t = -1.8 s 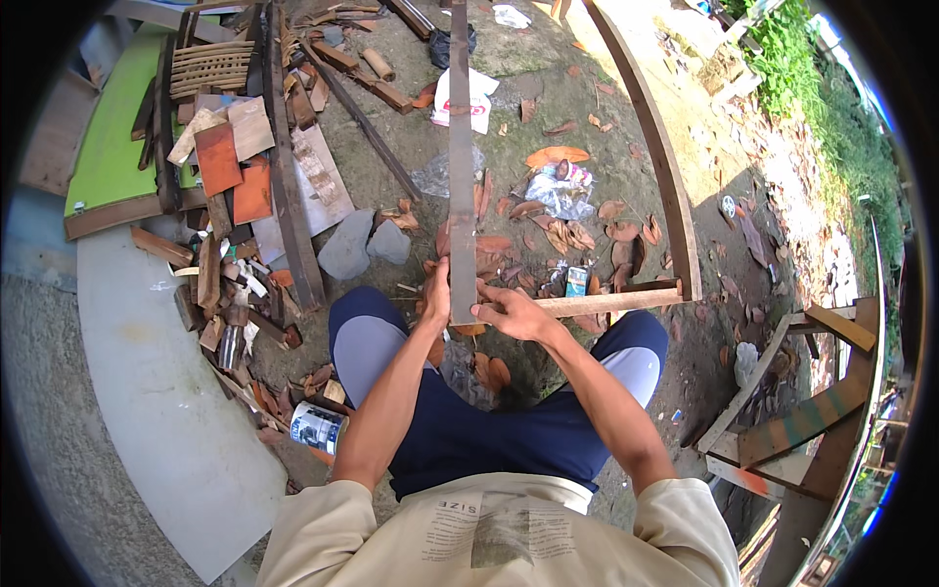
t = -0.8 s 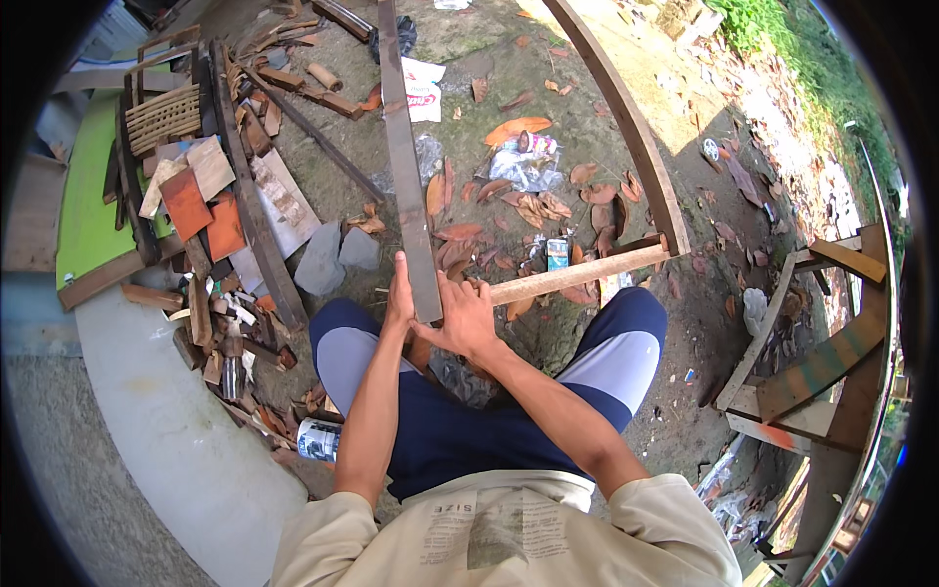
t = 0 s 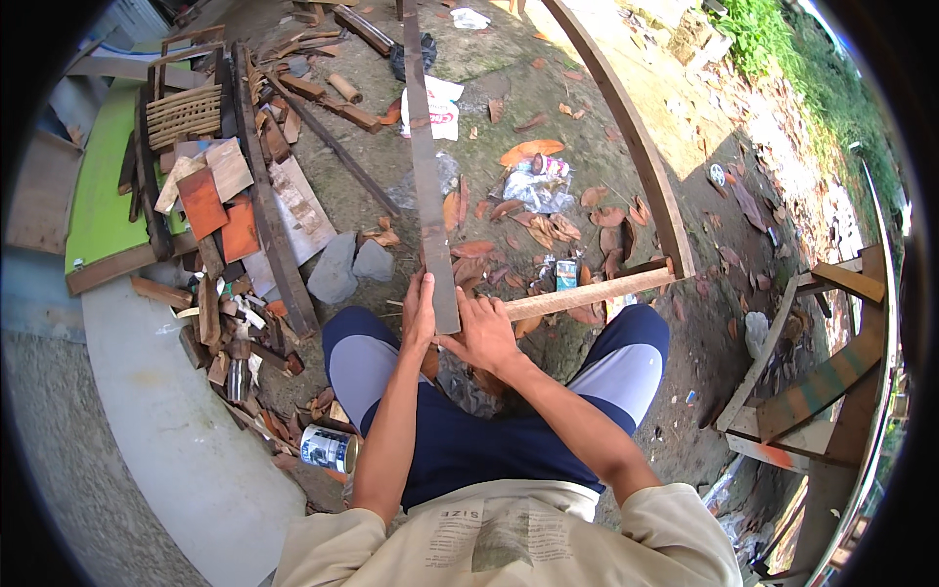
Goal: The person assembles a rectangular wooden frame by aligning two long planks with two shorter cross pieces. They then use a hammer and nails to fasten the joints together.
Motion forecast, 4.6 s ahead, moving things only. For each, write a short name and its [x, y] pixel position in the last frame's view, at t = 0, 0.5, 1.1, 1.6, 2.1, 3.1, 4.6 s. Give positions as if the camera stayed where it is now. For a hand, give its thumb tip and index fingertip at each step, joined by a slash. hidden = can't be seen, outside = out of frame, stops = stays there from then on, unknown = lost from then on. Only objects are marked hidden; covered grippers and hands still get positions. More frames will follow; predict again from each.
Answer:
long dark wooden plank: [424, 158] [425, 135] [427, 138] [417, 140] [425, 148] [428, 178] [421, 172]
left hand: [425, 272]/[434, 269] [463, 291]/[431, 272] [471, 308]/[432, 286] [467, 306]/[433, 285] [404, 292]/[430, 280] [402, 291]/[426, 282] [436, 276]/[422, 297]
right hand: [440, 343]/[465, 288] [441, 267]/[463, 232] [415, 199]/[446, 154] [409, 198]/[448, 152] [423, 270]/[458, 231] [440, 291]/[451, 258] [460, 341]/[464, 302]

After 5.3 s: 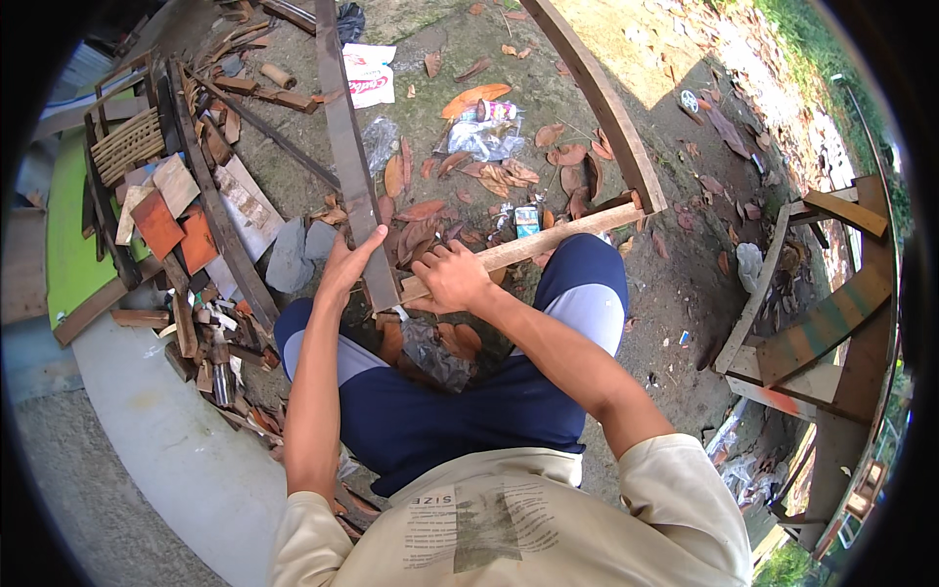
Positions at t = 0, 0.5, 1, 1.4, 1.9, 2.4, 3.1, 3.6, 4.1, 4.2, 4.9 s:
long dark wooden plank: [343, 135] [349, 136] [341, 134] [335, 139] [338, 144] [355, 141] [371, 136] [364, 77] stops
left hand: [387, 227]/[370, 235] [391, 245]/[385, 245] [390, 241]/[369, 246] [386, 246]/[362, 255] [390, 251]/[364, 263] [387, 272]/[370, 274] [406, 266]/[370, 284] [428, 432]/[381, 427] [321, 560]/[321, 552] [267, 559]/[274, 549] [80, 189]/[112, 244]
right hand: [413, 305]/[426, 271] [415, 307]/[435, 271] [415, 304]/[432, 269] [414, 311]/[424, 274] [408, 292]/[430, 266] [420, 277]/[442, 272] [464, 335]/[474, 301] [575, 452]/[587, 431] [622, 414]/[627, 403] [612, 406]/[617, 393] [227, 145]/[267, 185]

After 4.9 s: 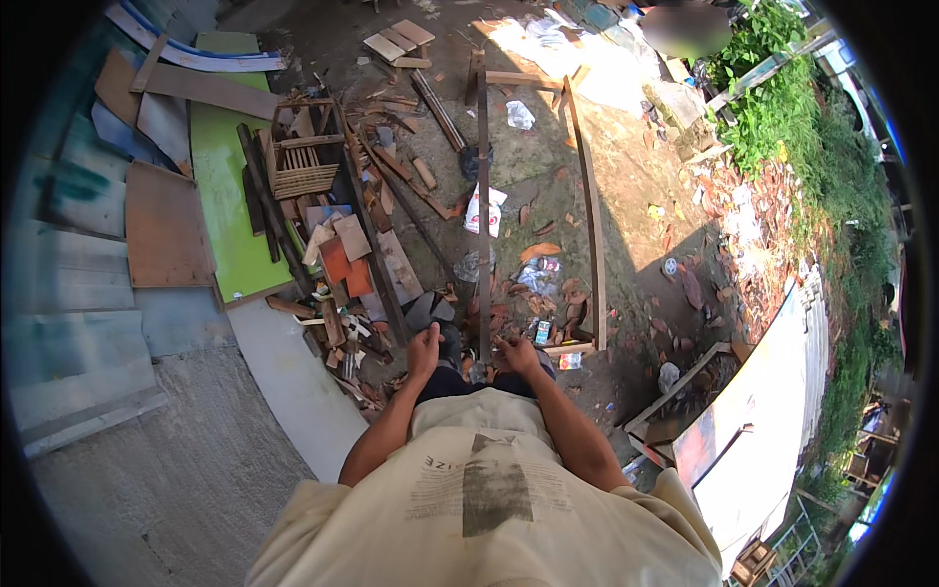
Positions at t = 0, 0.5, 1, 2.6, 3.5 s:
claw hammer with wooden handle: hidden hidden hidden [411, 71] [413, 101]
left hand: [441, 323]/[444, 340] [449, 281]/[447, 292] [459, 228]/[456, 243] [489, 146]/[491, 156] [443, 152]/[436, 144]
right hand: [502, 341]/[502, 346] [493, 266]/[499, 287] [508, 211]/[508, 223] [502, 109]/[504, 117] [426, 109]/[422, 109]

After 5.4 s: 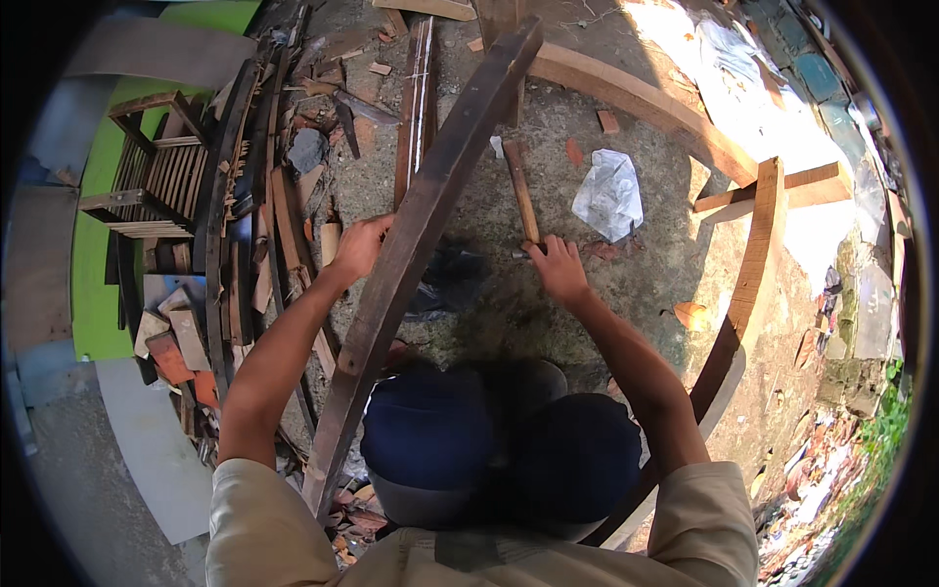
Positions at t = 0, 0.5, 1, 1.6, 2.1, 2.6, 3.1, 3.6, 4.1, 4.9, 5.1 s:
black plastic bag of nails: [448, 279] [448, 279] [465, 280] [588, 224] [596, 217] [595, 211] [606, 226] [598, 229] stops
left hand: [400, 236]/[395, 232] [405, 229]/[396, 228] [436, 132]/[445, 133] [555, 228]/[539, 203] [579, 194]/[573, 176] [555, 180]/[541, 175] [601, 219]/[586, 211] [588, 207]/[571, 223] [572, 231]/[582, 202] [564, 234]/[582, 208] [570, 232]/[583, 219]
right hand: [537, 262]/[526, 247] [484, 267]/[490, 235] [503, 275]/[482, 260] [612, 209]/[591, 194] [605, 186]/[600, 165] [619, 251]/[616, 247] [610, 281]/[603, 272] [610, 275]/[598, 260] [607, 242]/[609, 244] [616, 239]/[614, 237] [621, 237]/[616, 230]

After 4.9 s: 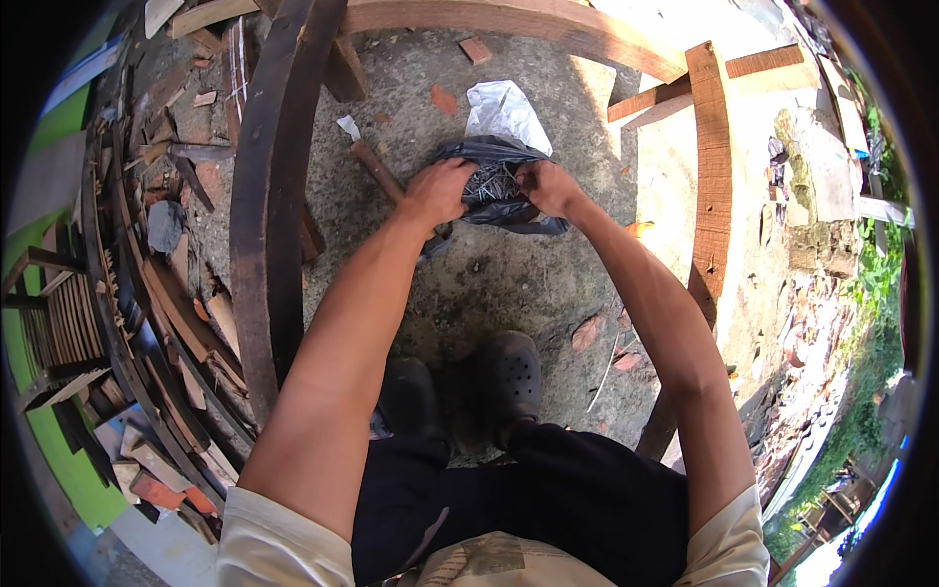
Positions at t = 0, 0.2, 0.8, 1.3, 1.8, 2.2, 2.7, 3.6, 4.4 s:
claw hammer with wooden handle: [390, 185] [390, 185] [390, 185] [390, 185] [390, 185] [390, 185] [409, 223] [385, 75] [373, 51]
black plastic bag of nails: [496, 185] [501, 186] [506, 192] [503, 194] [511, 199] [513, 181] [500, 183] stops
small metal nails: hidden hidden hidden hidden [500, 167] [437, 144] [463, 62] [261, 24] [259, 6]
left hand: [462, 204]/[474, 167] [468, 200]/[478, 178] [486, 233]/[484, 201] [481, 195]/[483, 173] [495, 161]/[499, 166] [434, 149]/[430, 146] [457, 81]/[439, 72] [270, 3]/[274, 11] outside
right hand: [525, 187]/[522, 185] [531, 183]/[521, 176] [531, 207]/[521, 194] [515, 184]/[505, 180] [516, 157]/[504, 154] [460, 186]/[460, 174] [417, 228]/[412, 227] outside/[375, 1] outside

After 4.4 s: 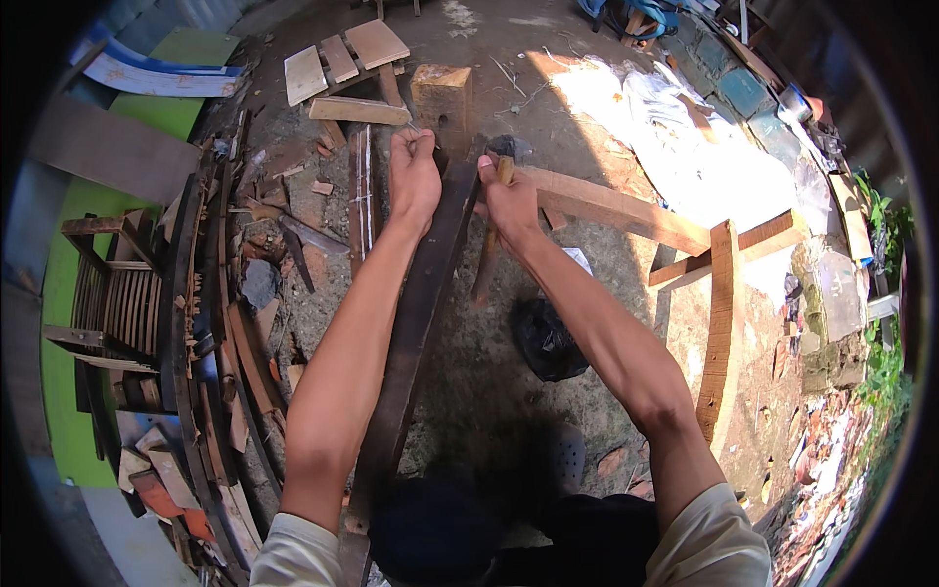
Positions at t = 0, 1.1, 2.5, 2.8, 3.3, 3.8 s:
claw hammer with wooden handle: [494, 220] [520, 212] [516, 201] [513, 203] [509, 201] [529, 227]
small metal nails: [414, 145] [482, 176] [498, 168] [486, 172] stops
left hand: [427, 134]/[427, 139] [476, 179]/[478, 165] [493, 196]/[491, 178] [499, 182]/[503, 186] [478, 173]/[478, 169] [478, 173]/[479, 171]
right hand: [481, 159]/[479, 163] [496, 169]/[487, 176] [503, 171]/[492, 173] [497, 179]/[489, 182] [496, 177]/[493, 178] [534, 198]/[522, 206]

